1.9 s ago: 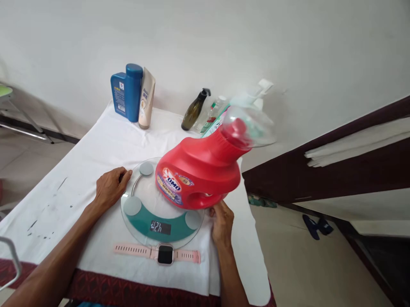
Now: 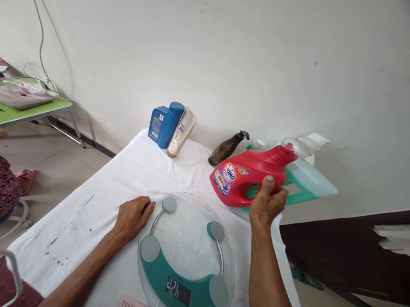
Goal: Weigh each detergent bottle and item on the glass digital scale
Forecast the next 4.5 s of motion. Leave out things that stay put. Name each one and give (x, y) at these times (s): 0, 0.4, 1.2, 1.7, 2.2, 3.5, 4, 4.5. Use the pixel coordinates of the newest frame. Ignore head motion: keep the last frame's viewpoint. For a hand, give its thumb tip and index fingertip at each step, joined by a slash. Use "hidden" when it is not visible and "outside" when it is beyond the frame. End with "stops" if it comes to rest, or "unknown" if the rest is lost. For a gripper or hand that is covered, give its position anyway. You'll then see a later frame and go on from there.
beige Rejoice conditioner tube: (182, 131) (182, 131) (242, 202) (232, 236) (236, 225) (233, 235) (211, 138) (215, 136)
right hand: (272, 176)/(268, 187) (182, 134)/(196, 133) (225, 205)/(229, 207) (205, 246)/(209, 244) (279, 277)/(244, 253) (221, 242)/(224, 249) (210, 140)/(209, 143) (212, 138)/(218, 136)

